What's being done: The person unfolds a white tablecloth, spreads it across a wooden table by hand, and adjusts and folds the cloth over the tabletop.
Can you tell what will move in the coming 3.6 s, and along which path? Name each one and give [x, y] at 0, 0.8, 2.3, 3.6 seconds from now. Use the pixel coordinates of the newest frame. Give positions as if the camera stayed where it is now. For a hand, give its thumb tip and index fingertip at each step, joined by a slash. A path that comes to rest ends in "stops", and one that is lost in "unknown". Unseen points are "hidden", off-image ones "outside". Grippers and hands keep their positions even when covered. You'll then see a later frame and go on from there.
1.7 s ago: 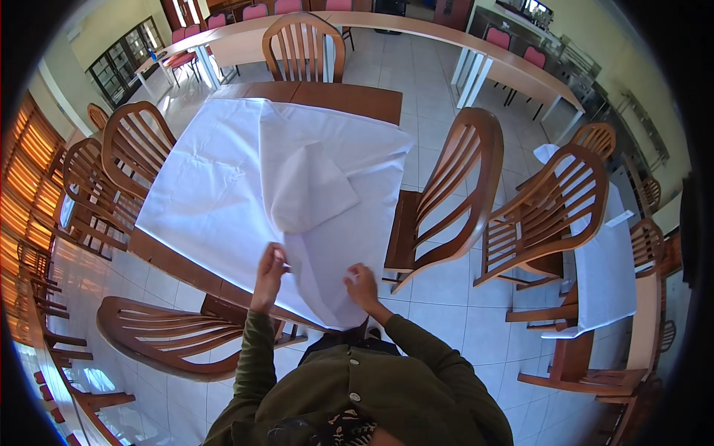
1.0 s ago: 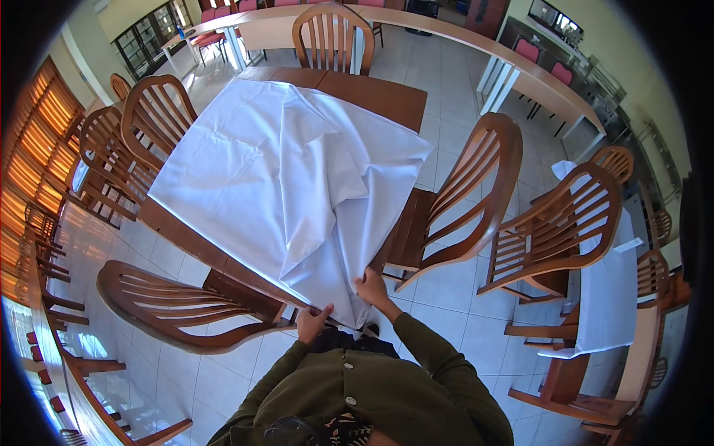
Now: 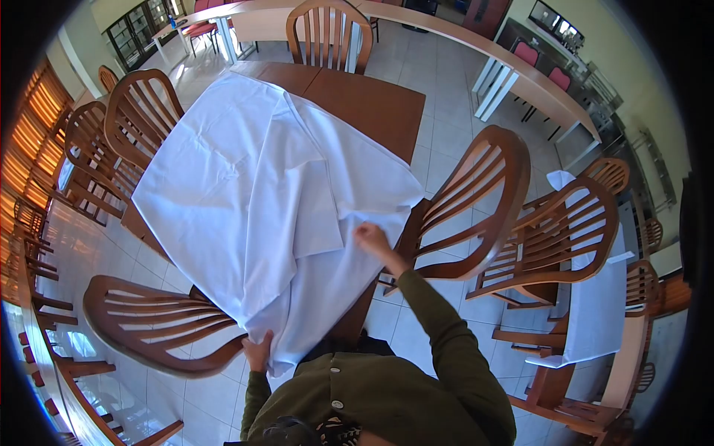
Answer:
white tablecloth: [273, 206] [278, 197] [271, 196] [289, 208]
left hand: [268, 332]/[253, 335] [262, 340]/[264, 349] [272, 364]/[275, 367] [318, 375]/[314, 368]
right hand: [354, 234]/[356, 236] [398, 167]/[409, 163] [378, 135]/[382, 134] [433, 164]/[436, 163]

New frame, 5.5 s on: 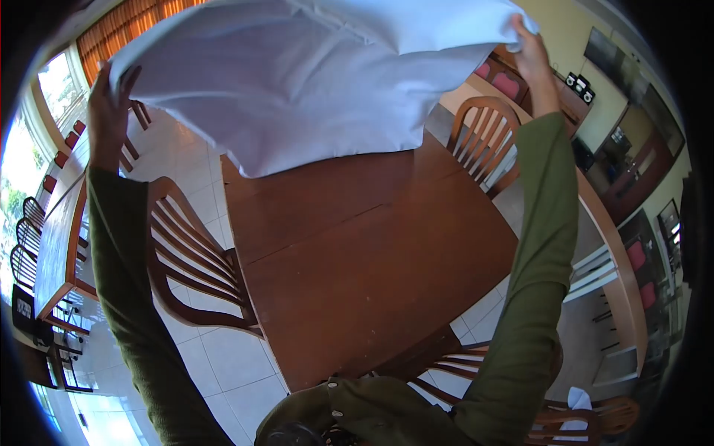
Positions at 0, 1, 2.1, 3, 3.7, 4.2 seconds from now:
white tablecloth: [324, 78] [346, 226] [302, 35] [337, 185] [342, 157] [340, 148]
left hand: [132, 78]/[126, 66] [203, 314]/[204, 312] [97, 31]/[109, 17] [265, 249]/[272, 256] [205, 136]/[217, 139] [218, 203]/[228, 205]
right hand: [512, 19]/[505, 19] [523, 207]/[518, 211] outside [461, 163]/[462, 161] [461, 101]/[462, 99] [468, 132]/[469, 131]

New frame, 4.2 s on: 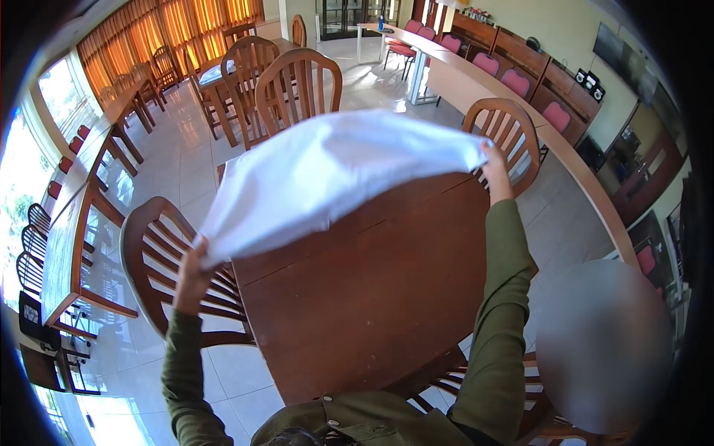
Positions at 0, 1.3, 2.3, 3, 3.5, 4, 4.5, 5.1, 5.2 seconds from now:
white tablecloth: [335, 167] [368, 227] [385, 252] [387, 262] [393, 265] [389, 269] [387, 273] [390, 276] [391, 278]
left hand: [202, 236]/[214, 235] [320, 341]/[324, 348] [359, 399]/[354, 393] [359, 415]/[353, 410] [359, 409]/[357, 414] [367, 406]/[367, 402] [366, 404]/[367, 398] [364, 404]/[365, 399] [366, 409]/[363, 406]
right hand: [480, 142]/[480, 140] [477, 253]/[479, 263] [506, 294]/[507, 301] [507, 311]/[506, 316] [488, 325]/[488, 331] [470, 340]/[456, 344] [470, 340]/[459, 338] [456, 344]/[454, 346] [451, 348]/[456, 349]

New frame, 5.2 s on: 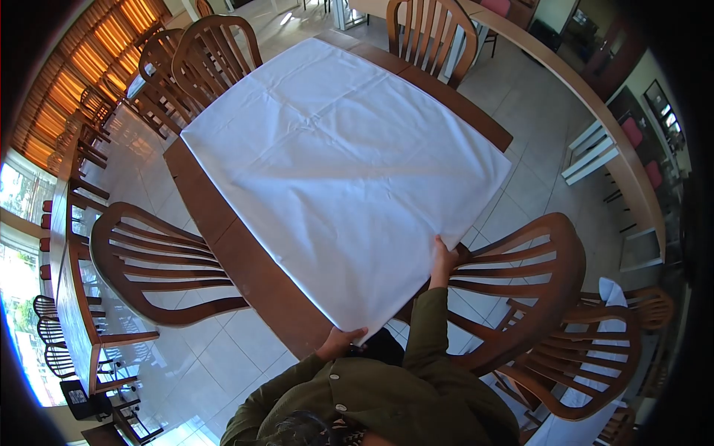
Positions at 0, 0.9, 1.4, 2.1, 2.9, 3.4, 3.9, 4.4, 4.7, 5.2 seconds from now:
white tablecloth: [344, 178] [340, 169] [339, 163] [297, 173] [295, 166] [284, 180] [281, 203] [279, 191] [291, 193] [251, 240]
left hand: [366, 329]/[364, 326] [330, 238]/[308, 223] [324, 230]/[320, 220] [169, 314]/[161, 300] [258, 268]/[272, 267] [207, 232]/[217, 225] [159, 243]/[163, 235] [205, 233]/[210, 225] [206, 246]/[218, 244] [111, 304]/[112, 299]
right hand: [440, 236]/[447, 237] [328, 266]/[321, 262] [329, 274]/[326, 274] [273, 273]/[277, 271] [268, 298]/[267, 284] [296, 366]/[291, 348] [641, 209]/[634, 197] [379, 179]/[392, 175] [335, 222]/[346, 211] [570, 132]/[575, 127]

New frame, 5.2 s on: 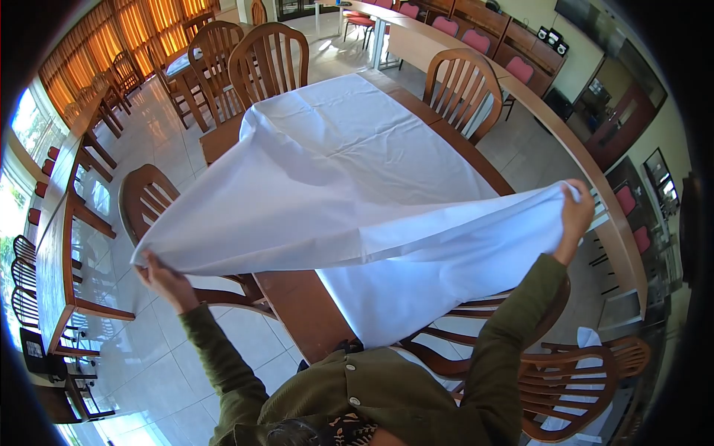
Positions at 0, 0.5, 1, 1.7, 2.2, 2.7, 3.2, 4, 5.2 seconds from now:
white tablecloth: [368, 212] [351, 271] [350, 281] [347, 196] [332, 181] [315, 76] [335, 194] [387, 266] [365, 209]
left hand: [145, 252]/[144, 248] [80, 317]/[79, 316] [123, 315]/[119, 303] [279, 236]/[270, 239] [233, 191]/[232, 198] [150, 130]/[157, 134] [82, 319]/[73, 313] [144, 245]/[149, 238] [120, 192]/[126, 190]
right hand: [565, 186]/[569, 183] [625, 218]/[624, 225] [528, 168]/[532, 165] [454, 257]/[449, 265] [447, 133]/[450, 140] [501, 65]/[503, 66] [646, 183]/[646, 178] [593, 170]/[591, 171] [582, 237]/[578, 242]

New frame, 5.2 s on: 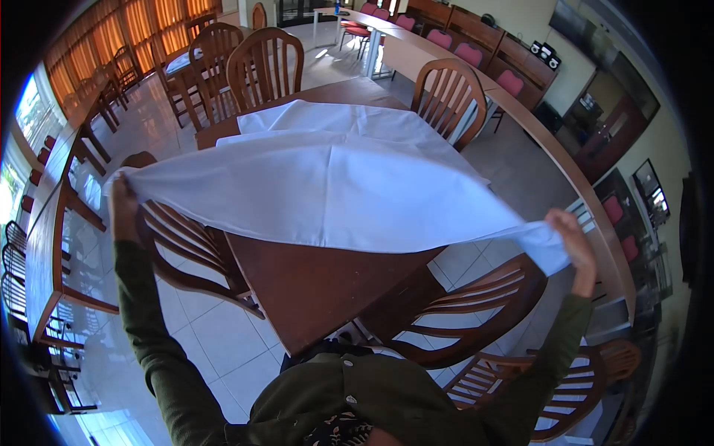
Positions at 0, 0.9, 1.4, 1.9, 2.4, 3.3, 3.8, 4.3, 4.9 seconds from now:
white tablecloth: [340, 184] [270, 199] [267, 213] [241, 204] [143, 125] [260, 130] [270, 108] [265, 78] [292, 114]
left hand: [120, 171]/[126, 169] [145, 87]/[148, 88] [146, 135]/[146, 139] [149, 145]/[151, 146] [165, 182]/[170, 188] [234, 119]/[238, 113] [287, 81]/[288, 85] [351, 19]/[358, 20] [312, 92]/[317, 88]
right hand: [552, 218]/[549, 224] [274, 368]/[281, 362] [271, 370]/[275, 364] [248, 366]/[262, 366] [103, 170]/[107, 169] [205, 130]/[212, 129] [209, 132]/[212, 131] [196, 132]/[196, 134] [221, 114]/[219, 119]

